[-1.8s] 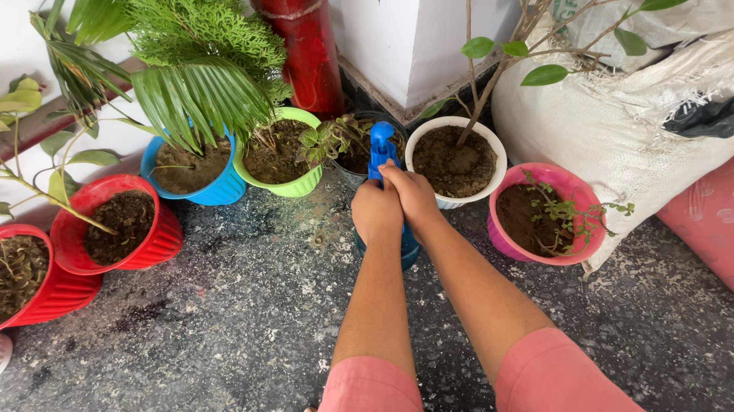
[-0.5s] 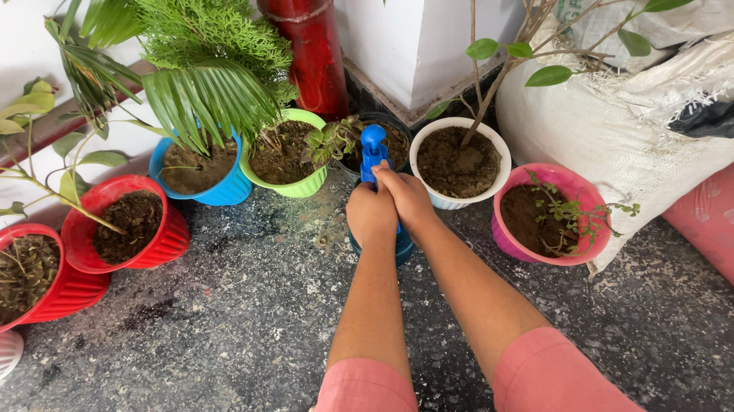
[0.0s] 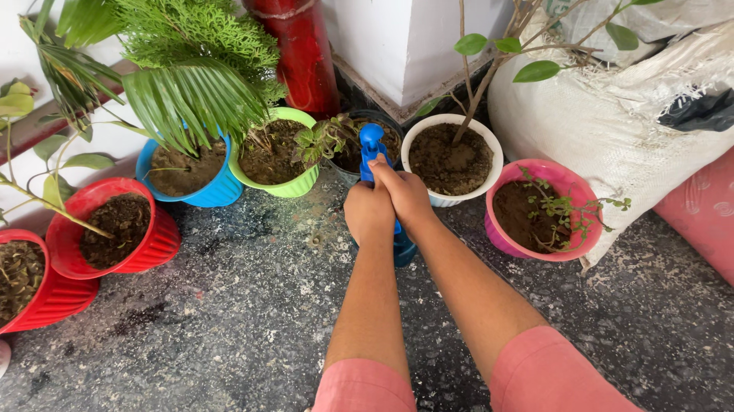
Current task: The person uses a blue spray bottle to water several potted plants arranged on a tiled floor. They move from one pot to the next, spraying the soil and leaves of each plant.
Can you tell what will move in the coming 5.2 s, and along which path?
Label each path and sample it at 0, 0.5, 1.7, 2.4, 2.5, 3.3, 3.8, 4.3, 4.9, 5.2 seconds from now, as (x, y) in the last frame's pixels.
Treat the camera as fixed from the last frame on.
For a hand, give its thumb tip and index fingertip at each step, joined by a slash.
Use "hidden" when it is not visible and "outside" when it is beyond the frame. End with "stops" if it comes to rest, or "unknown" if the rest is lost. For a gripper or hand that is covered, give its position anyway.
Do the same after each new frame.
left hand: (379, 164)/(383, 193) (371, 172)/(372, 196) (371, 169)/(375, 195) (372, 172)/(377, 199) (372, 173)/(373, 196) (369, 174)/(371, 195) (378, 169)/(378, 185) (376, 172)/(380, 196) stops

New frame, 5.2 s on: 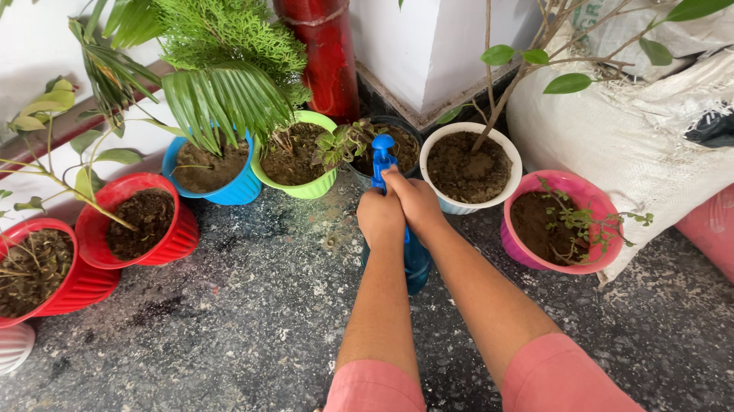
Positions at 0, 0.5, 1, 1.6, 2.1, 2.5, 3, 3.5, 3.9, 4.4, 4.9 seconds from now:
blue spray bottle: (407, 238) (416, 237) (414, 237) (417, 229) stops

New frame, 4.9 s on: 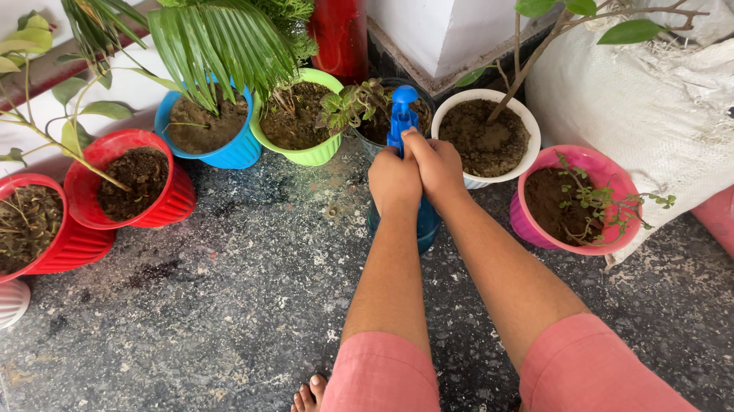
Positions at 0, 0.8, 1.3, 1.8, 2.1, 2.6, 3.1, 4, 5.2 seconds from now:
blue spray bottle: (423, 204) (423, 204) (424, 204) (424, 207) (423, 209) (428, 210) (449, 213) (484, 222) (492, 225)
left hand: (411, 136)/(405, 159) (408, 137)/(403, 159) (410, 139)/(404, 159) (412, 138)/(406, 164) (410, 139)/(408, 169) (416, 142)/(409, 161) (449, 143)/(441, 167) (495, 150)/(478, 179) (495, 154)/(482, 178)
right hand: (407, 133)/(407, 162) (406, 135)/(406, 162) (409, 136)/(406, 162) (410, 135)/(407, 162) (409, 137)/(408, 168) (415, 137)/(412, 166) (449, 138)/(441, 166) (503, 142)/(480, 171) (507, 146)/(493, 173)

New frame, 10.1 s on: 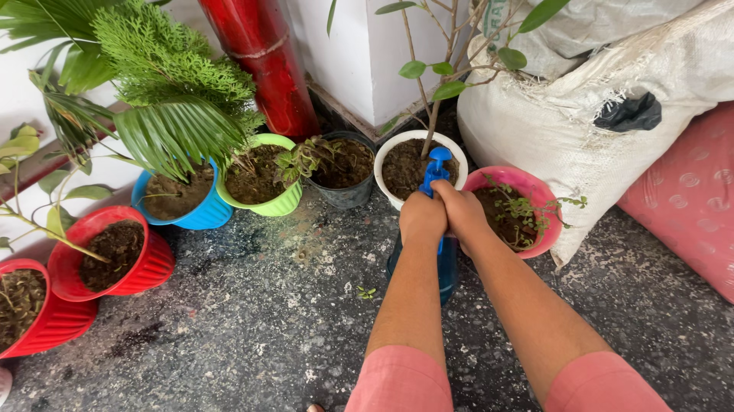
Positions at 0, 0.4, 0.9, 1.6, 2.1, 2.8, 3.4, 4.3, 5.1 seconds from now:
blue spray bottle: (442, 247) (440, 247) (436, 250) (437, 250) (437, 250) (435, 251) (434, 251) (433, 251) (461, 271)
left hand: (438, 189)/(431, 206) (437, 189)/(429, 207) (434, 191)/(427, 210) (434, 193)/(427, 207) (434, 192)/(428, 209) (432, 195)/(425, 209) (433, 193)/(424, 207) (429, 191)/(423, 212) (481, 208)/(464, 238)
right hand: (436, 182)/(432, 203) (436, 183)/(432, 203) (433, 184)/(428, 205) (433, 188)/(430, 206) (434, 186)/(429, 205) (432, 188)/(427, 208) (432, 188)/(428, 206) (429, 184)/(424, 208) (475, 208)/(463, 227)

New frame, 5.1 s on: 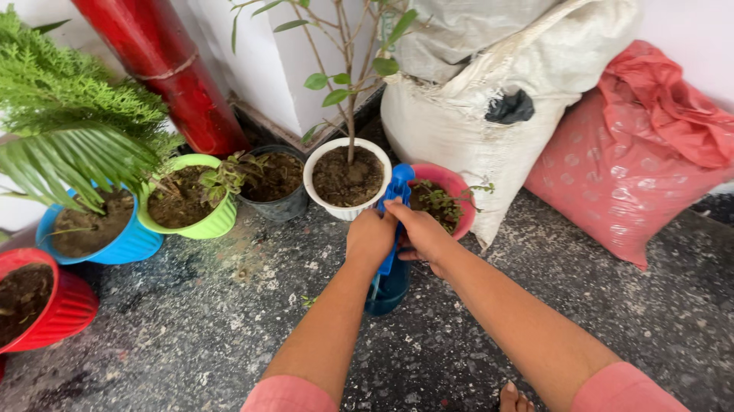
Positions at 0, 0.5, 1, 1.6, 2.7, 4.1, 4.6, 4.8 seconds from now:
blue spray bottle: (388, 261) (438, 285) (433, 303) (432, 291) (428, 288) stops
left hand: (397, 201)/(389, 231) (443, 219)/(436, 247) (434, 243)/(424, 261) (432, 231)/(420, 248) (424, 231)/(414, 251) (422, 228)/(408, 253) (423, 231)/(408, 250) (419, 224)/(409, 251)
right hand: (390, 202)/(386, 221) (439, 218)/(433, 241) (432, 234)/(424, 244) (431, 223)/(426, 230) (427, 222)/(421, 235) (426, 220)/(419, 233) (423, 225)/(418, 237) (423, 216)/(416, 230)

